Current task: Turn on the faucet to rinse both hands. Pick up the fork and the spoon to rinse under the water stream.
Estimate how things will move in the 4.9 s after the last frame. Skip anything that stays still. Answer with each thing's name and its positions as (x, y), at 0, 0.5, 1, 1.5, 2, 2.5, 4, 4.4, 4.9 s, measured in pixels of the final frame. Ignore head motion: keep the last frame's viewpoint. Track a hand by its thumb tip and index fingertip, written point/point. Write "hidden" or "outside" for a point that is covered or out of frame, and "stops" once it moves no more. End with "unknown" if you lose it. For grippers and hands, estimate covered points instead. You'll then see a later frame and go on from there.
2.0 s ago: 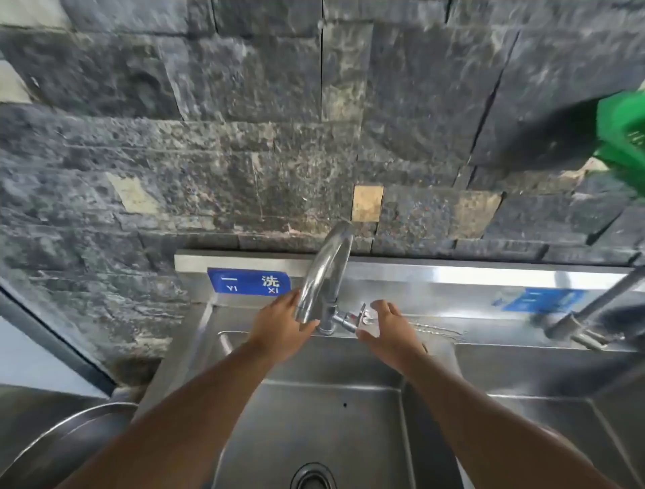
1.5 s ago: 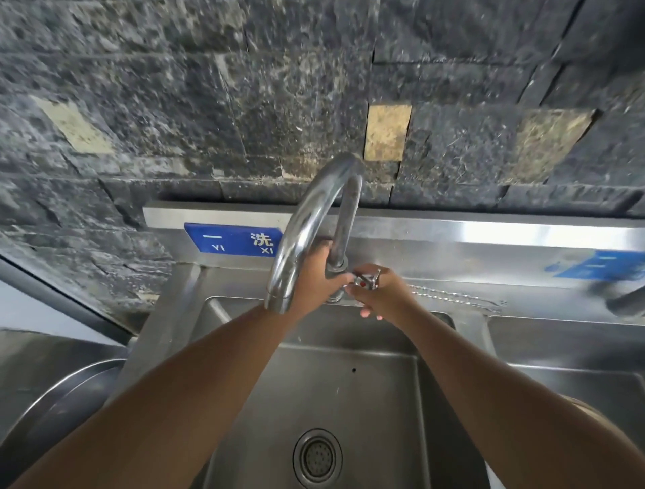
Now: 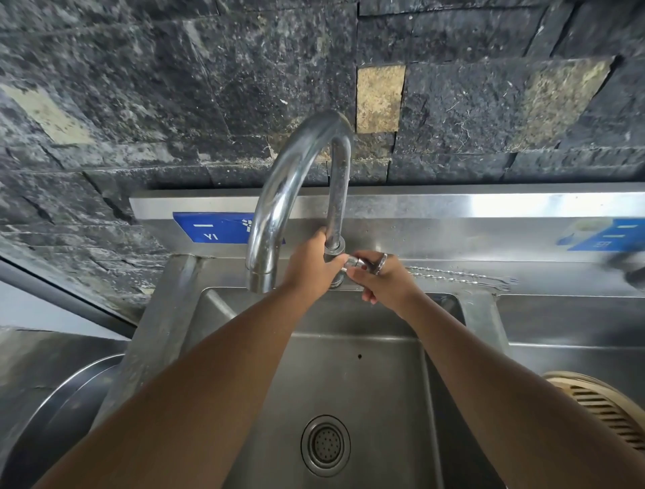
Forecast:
long twisted metal spoon with fork end: (444, 278) (444, 278) (444, 278) (444, 278) (444, 278) (444, 278) (444, 278) (460, 284) (423, 377)
left hand: (346, 256)/(338, 239) (346, 257)/(338, 241) (346, 257)/(337, 240) (346, 256)/(336, 242) (346, 257)/(338, 242) (345, 256)/(332, 242) (380, 283)/(362, 294) (382, 283)/(358, 294) (364, 348)/(366, 345)
right hand: (348, 267)/(346, 259) (348, 269)/(345, 258) (348, 268)/(346, 258) (348, 269)/(346, 261) (348, 270)/(347, 260) (357, 287)/(364, 260) (440, 268)/(439, 272) (446, 278)/(444, 281) (417, 353)/(418, 349)

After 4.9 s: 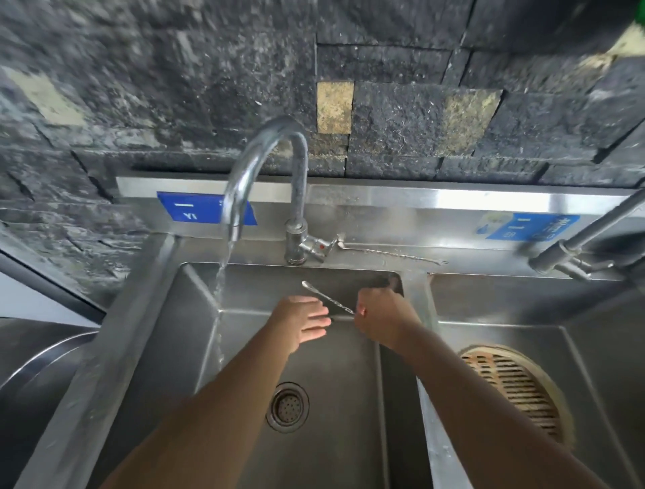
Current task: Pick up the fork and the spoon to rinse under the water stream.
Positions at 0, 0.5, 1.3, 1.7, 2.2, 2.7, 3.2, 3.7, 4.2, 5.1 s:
long twisted metal spoon with fork end: (355, 314) (234, 399) (190, 429) (189, 428) (178, 433) (169, 425) (155, 392) (171, 359) (172, 336) (187, 317)
left hand: (319, 307)/(321, 306) (252, 339)/(255, 337) (228, 356)/(232, 354) (230, 352)/(235, 351) (226, 351)/(228, 355) (227, 348)/(229, 355) (217, 338)/(228, 351) (226, 304)/(241, 324) (218, 335)/(221, 365) (233, 305)/(247, 310)
right hand: (360, 310)/(362, 309) (261, 366)/(268, 378) (227, 389)/(236, 393) (235, 385)/(237, 392) (224, 340)/(226, 336) (228, 333)/(214, 310) (226, 298)/(211, 307) (237, 283)/(227, 296) (241, 249)/(229, 260) (247, 246)/(235, 252)

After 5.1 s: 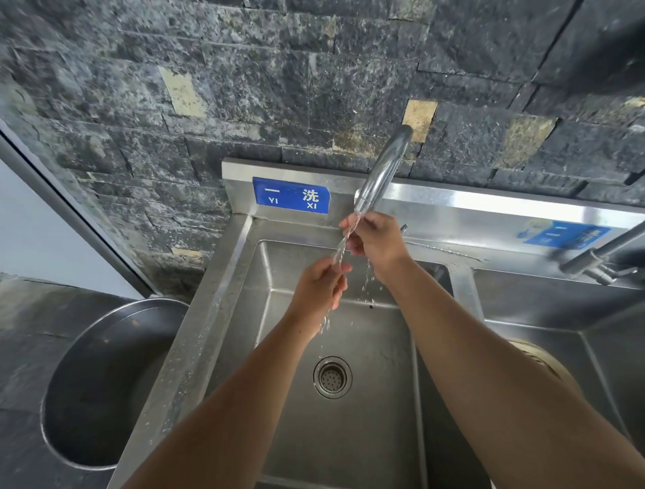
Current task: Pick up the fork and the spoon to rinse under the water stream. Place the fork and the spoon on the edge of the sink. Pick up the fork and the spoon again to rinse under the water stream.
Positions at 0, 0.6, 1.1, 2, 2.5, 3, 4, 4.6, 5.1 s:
long twisted metal spoon with fork end: (340, 262) (309, 335) (321, 331) (471, 330) (485, 308) (482, 305) stops
left hand: (336, 269)/(349, 273) (315, 312)/(325, 317) (318, 327)/(332, 321) (465, 331)/(465, 330) (476, 306)/(486, 317) (474, 296)/(477, 301) (482, 296)/(476, 298) (405, 251)/(389, 257) (399, 257)/(386, 262)
right hand: (352, 223)/(344, 227) (318, 296)/(323, 290) (349, 266)/(335, 269) (459, 304)/(463, 307) (475, 292)/(476, 296) (471, 284)/(474, 292) (473, 282)/(479, 288) (459, 251)/(450, 247) (454, 248)/(446, 246)

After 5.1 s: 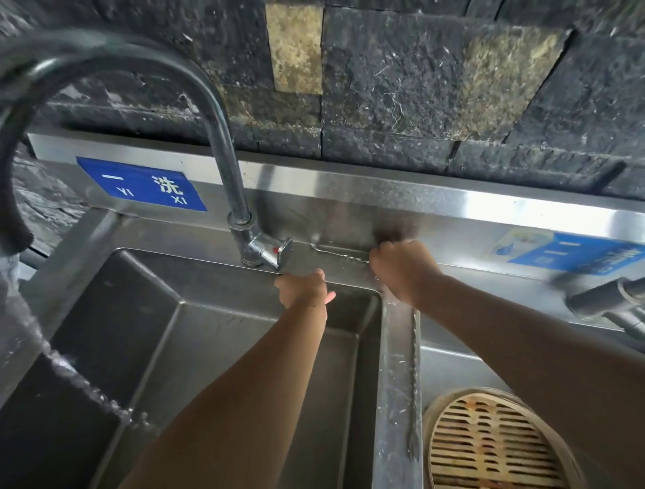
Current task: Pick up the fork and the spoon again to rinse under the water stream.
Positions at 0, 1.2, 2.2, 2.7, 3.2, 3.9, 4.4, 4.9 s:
long twisted metal spoon with fork end: (375, 263) (72, 471) (21, 434) outside (1, 456) (60, 359) (38, 340) (11, 381)
left hand: (320, 275)/(307, 280) (73, 390)/(76, 390) (63, 357)/(70, 377) (51, 354)/(32, 413) (61, 365)/(50, 397) (81, 386)/(68, 432) (67, 349)/(58, 386) (51, 370)/(13, 451)
right hand: (394, 267)/(386, 263) (66, 474)/(86, 442) (103, 315)/(70, 310) (79, 300)/(47, 345) (81, 326)/(68, 305) (135, 251)/(104, 262) (136, 236)/(104, 229) (99, 292)/(73, 311)

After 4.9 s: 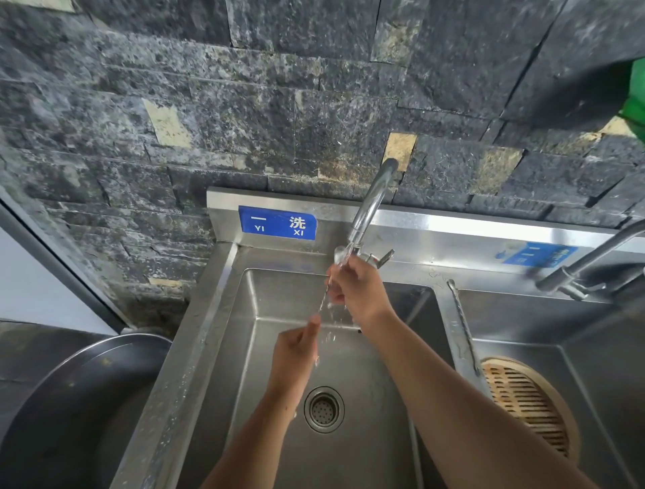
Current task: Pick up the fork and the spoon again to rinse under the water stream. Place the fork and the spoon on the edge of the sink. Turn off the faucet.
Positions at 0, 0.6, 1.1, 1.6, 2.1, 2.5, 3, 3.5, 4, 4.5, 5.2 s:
long twisted metal spoon with fork end: (319, 313) (324, 342) (408, 338) (462, 325) (446, 331) (445, 330) (448, 328) (447, 321) stops
left hand: (317, 314)/(311, 355) (324, 354)/(330, 364) (405, 349)/(420, 342) (469, 333)/(477, 320) (449, 329)/(450, 328) (449, 327)/(447, 326) (448, 328)/(447, 328) (379, 255)/(372, 252) (359, 251)/(358, 237) stops
right hand: (336, 272)/(333, 280) (335, 292)/(335, 297) (423, 301)/(412, 300) (466, 304)/(464, 305) (454, 305)/(456, 314) (452, 305)/(447, 306) (457, 297)/(456, 300) (401, 260)/(409, 246) (371, 263)/(373, 257) (365, 257)/(370, 254) (364, 256)/(371, 254)

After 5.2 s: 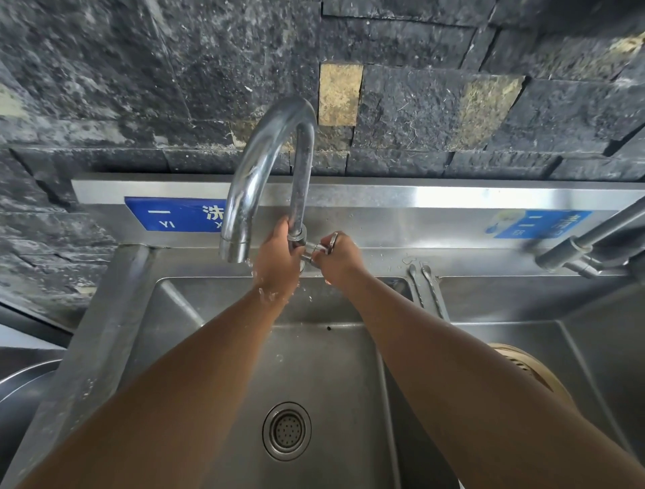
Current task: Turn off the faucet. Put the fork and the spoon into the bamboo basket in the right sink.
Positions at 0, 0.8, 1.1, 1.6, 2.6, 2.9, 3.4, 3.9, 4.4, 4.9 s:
long twisted metal spoon with fork end: (441, 311) (441, 311) (441, 311) (441, 311) (439, 330) (441, 327) (466, 340) (521, 406) (528, 415) (522, 416)
left hand: (301, 247)/(297, 226) (302, 246)/(295, 226) (302, 247)/(293, 228) (323, 272)/(295, 232) (474, 399)/(428, 395) (472, 398)/(435, 401) (468, 396)/(437, 401) (464, 394)/(427, 398) (464, 393)/(429, 398) (466, 393)/(433, 400)
right hand: (313, 249)/(321, 245) (313, 249)/(322, 245) (313, 251)/(321, 246) (348, 265)/(363, 237) (437, 325)/(445, 326) (442, 322)/(450, 327) (470, 334)/(478, 349) (523, 399)/(523, 409) (532, 415)/(532, 425) (524, 414)/(523, 424)

